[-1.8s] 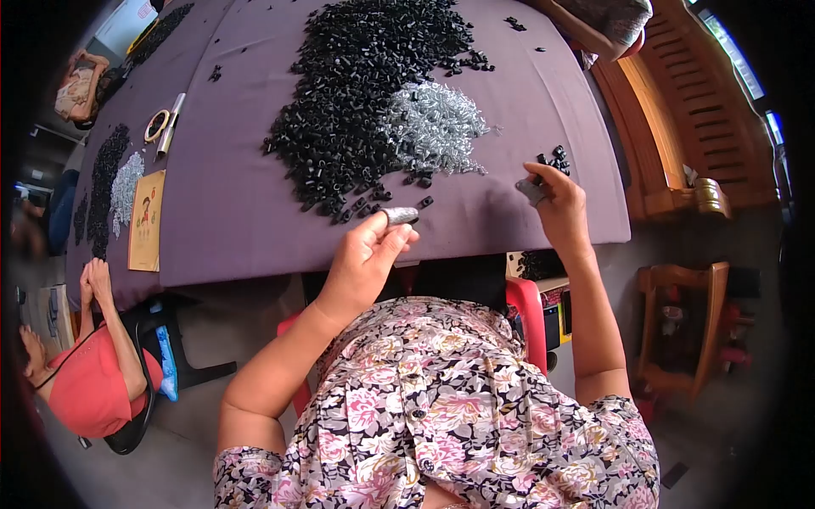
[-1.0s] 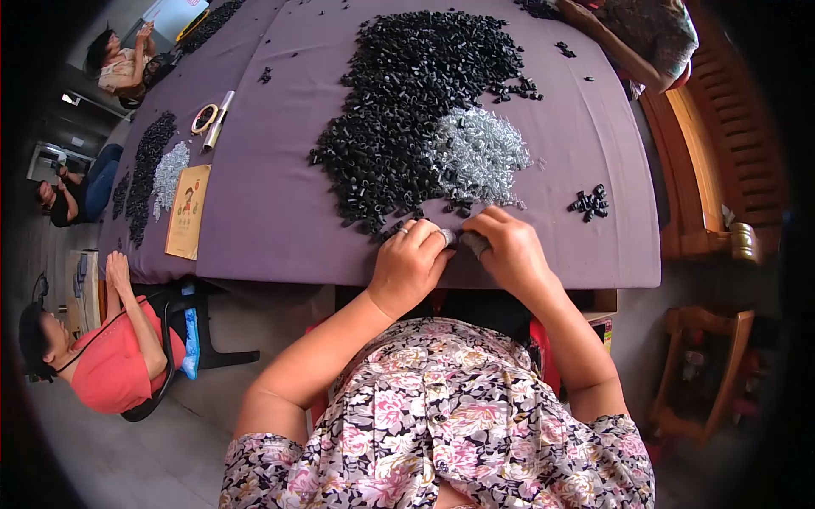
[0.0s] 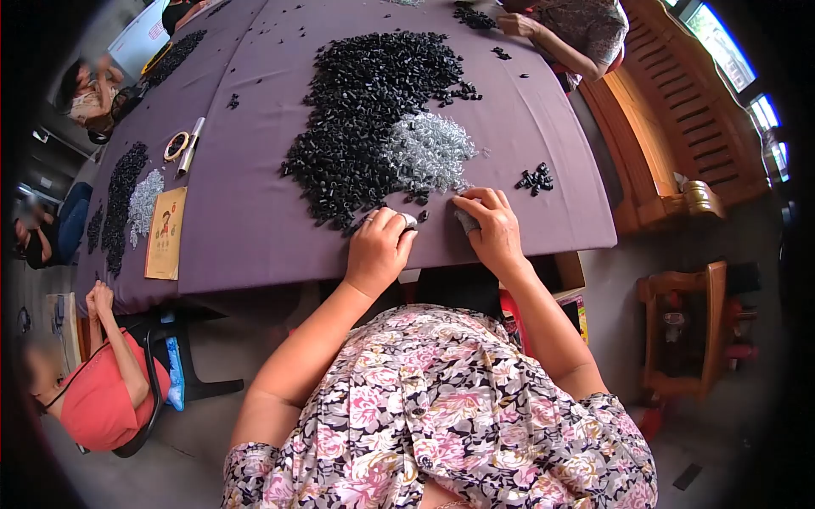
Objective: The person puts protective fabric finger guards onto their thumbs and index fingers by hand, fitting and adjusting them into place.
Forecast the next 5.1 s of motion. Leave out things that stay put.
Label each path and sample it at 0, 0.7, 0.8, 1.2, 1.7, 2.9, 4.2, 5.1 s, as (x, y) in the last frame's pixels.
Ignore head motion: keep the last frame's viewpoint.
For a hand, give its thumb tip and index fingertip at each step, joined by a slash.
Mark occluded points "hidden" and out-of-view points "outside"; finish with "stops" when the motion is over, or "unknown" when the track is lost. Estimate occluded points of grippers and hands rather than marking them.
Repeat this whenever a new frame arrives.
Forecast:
small black plastic piece: hidden (409, 229) (409, 229) hidden hidden (399, 234) (412, 238) (433, 233)
left hand: (411, 234)/(406, 225) (398, 224)/(400, 212) (402, 225)/(400, 213) (431, 222)/(420, 205) (421, 213)/(418, 205) (391, 228)/(399, 233) (402, 239)/(410, 236) (425, 236)/(432, 234)
right hand: (476, 226)/(461, 202) (475, 225)/(463, 198) (476, 224)/(464, 200) (478, 227)/(467, 201) (477, 225)/(466, 200) (467, 210)/(461, 200) (476, 216)/(467, 194) (443, 234)/(441, 228)

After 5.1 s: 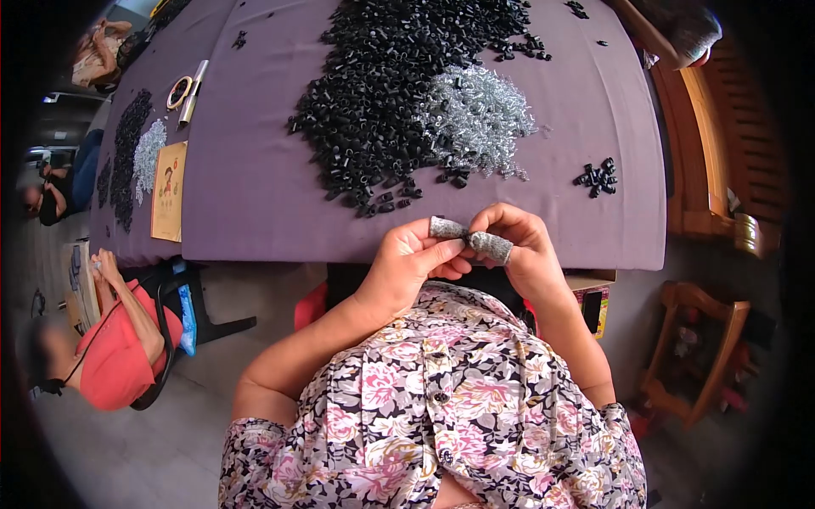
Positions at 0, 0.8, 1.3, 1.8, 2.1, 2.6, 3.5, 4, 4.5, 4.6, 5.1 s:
small black plastic piece: (466, 238) (420, 225) (419, 229) (425, 227) (424, 229) (439, 234) (445, 233) (440, 230) (450, 231) (449, 234) (450, 263)
left hand: (456, 242)/(465, 237) (406, 227)/(416, 220) (407, 229)/(418, 224) (414, 228)/(422, 223) (411, 231)/(421, 224) (423, 239)/(431, 231) (436, 237)/(443, 228) (435, 237)/(442, 228) (441, 236)/(450, 233) (439, 236)/(448, 234) (441, 262)/(452, 255)
right hand: (478, 245)/(477, 237) (457, 195)/(443, 183) (484, 224)/(467, 201) (493, 227)/(479, 209) (482, 228)/(479, 214) (456, 242)/(445, 230) (456, 237)/(452, 226) (452, 233)/(446, 225) (461, 243)/(451, 228) (461, 247)/(451, 229) (457, 272)/(435, 238)

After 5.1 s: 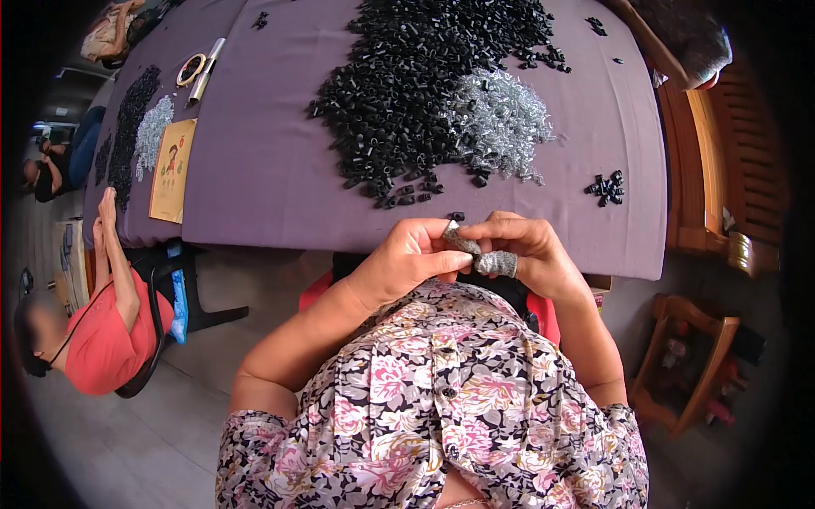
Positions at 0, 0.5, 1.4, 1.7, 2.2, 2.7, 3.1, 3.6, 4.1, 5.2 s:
small black plastic piece: (474, 258) (477, 267) (476, 244) (476, 237) (477, 207) (481, 200) (474, 191) (477, 205) (483, 217) (484, 236)
left hand: (465, 257)/(475, 251) (473, 275)/(471, 272) (470, 249)/(476, 251) (471, 242)/(477, 242) (469, 210)/(477, 211) (465, 199)/(478, 192) (460, 185)/(475, 181) (466, 203)/(481, 201) (475, 214)/(488, 210) (472, 235)/(491, 231)
right hand: (480, 267)/(462, 232) (482, 285)/(460, 259) (493, 255)/(484, 236) (498, 251)/(483, 231) (502, 235)/(489, 202) (481, 222)/(482, 187) (467, 206)/(464, 169) (478, 224)/(471, 186) (486, 237)/(479, 198) (484, 251)/(478, 216)

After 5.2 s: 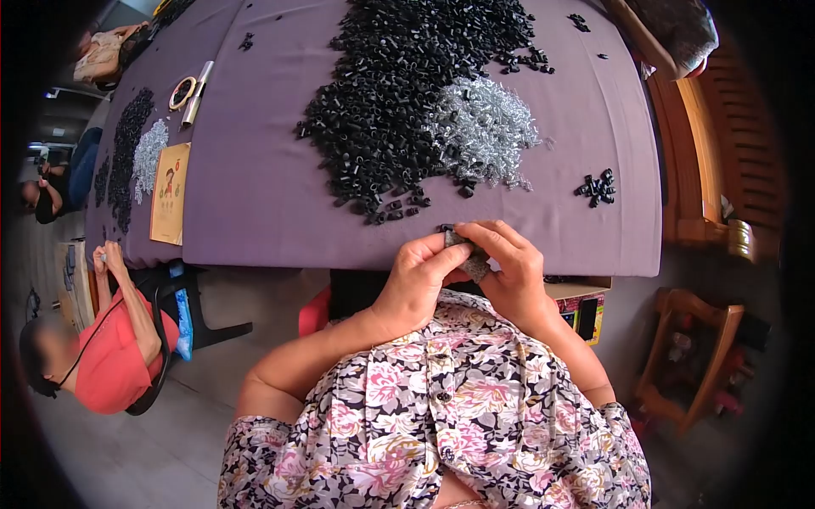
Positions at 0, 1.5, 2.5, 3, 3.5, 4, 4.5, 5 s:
small black plastic piece: (472, 246) (569, 174) stops
small black plastic piece: (446, 228) (447, 226) (448, 228) (427, 225) (455, 238) (482, 240) (471, 245) (463, 241)
left hand: (458, 247)/(478, 241) (440, 233)/(440, 221) (442, 232)/(440, 221) (419, 226)/(417, 217) (448, 242)/(457, 228) (474, 242)/(478, 236) (464, 248)/(469, 242) (459, 244)/(465, 234)
right hand: (471, 261)/(463, 227) (533, 226)/(522, 197) (525, 253)/(516, 230) (522, 207)/(522, 193) (533, 232)/(525, 218) (496, 245)/(487, 230) (483, 258)/(485, 247) (479, 255)/(477, 243)

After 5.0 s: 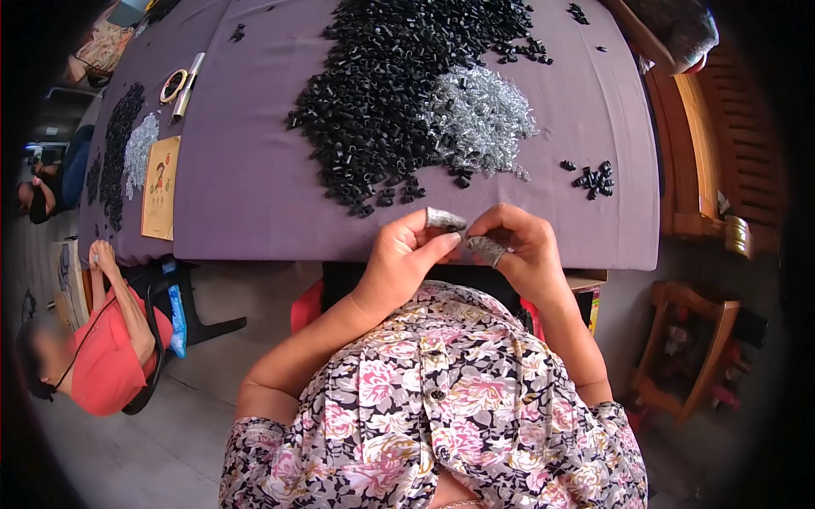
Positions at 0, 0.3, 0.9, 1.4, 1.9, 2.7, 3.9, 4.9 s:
small black plastic piece: (460, 233) (456, 227) (455, 260) (439, 267) (423, 282) (394, 231) (439, 234) (431, 233)
left hand: (455, 236)/(462, 226) (445, 229)/(454, 225) (449, 264)/(454, 261) (431, 273)/(436, 272) (418, 285)/(429, 282) (387, 238)/(392, 230) (430, 246)/(436, 239) (429, 243)/(435, 240)
right hand: (476, 248)/(474, 235) (475, 251)/(472, 238) (478, 269)/(467, 254) (455, 273)/(446, 261) (444, 284)/(422, 259) (430, 194)/(417, 180) (449, 232)/(447, 228) (450, 244)/(434, 233)

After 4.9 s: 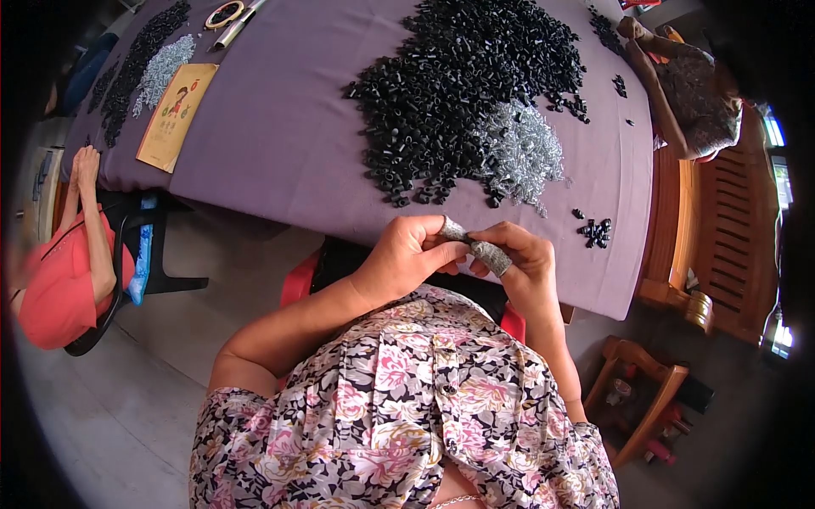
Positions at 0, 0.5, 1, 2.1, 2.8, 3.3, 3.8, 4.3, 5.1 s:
small black plastic piece: (467, 239) (460, 232) (458, 226) (469, 231) (470, 232) (471, 234) (473, 239) stops
left hand: (464, 248)/(467, 247) (453, 237)/(461, 240) (449, 222)/(464, 223) (466, 228)/(479, 237) (462, 232)/(477, 239) (466, 231)/(480, 238) (472, 236)/(483, 248) (469, 233)/(483, 243) (470, 240)/(480, 254)
right hand: (482, 254)/(472, 241) (466, 267)/(466, 226) (469, 248)/(456, 202) (475, 250)/(469, 209) (468, 252)/(466, 210) (469, 253)/(466, 208) (478, 257)/(468, 213) (477, 253)/(470, 214) (477, 258)/(472, 224)

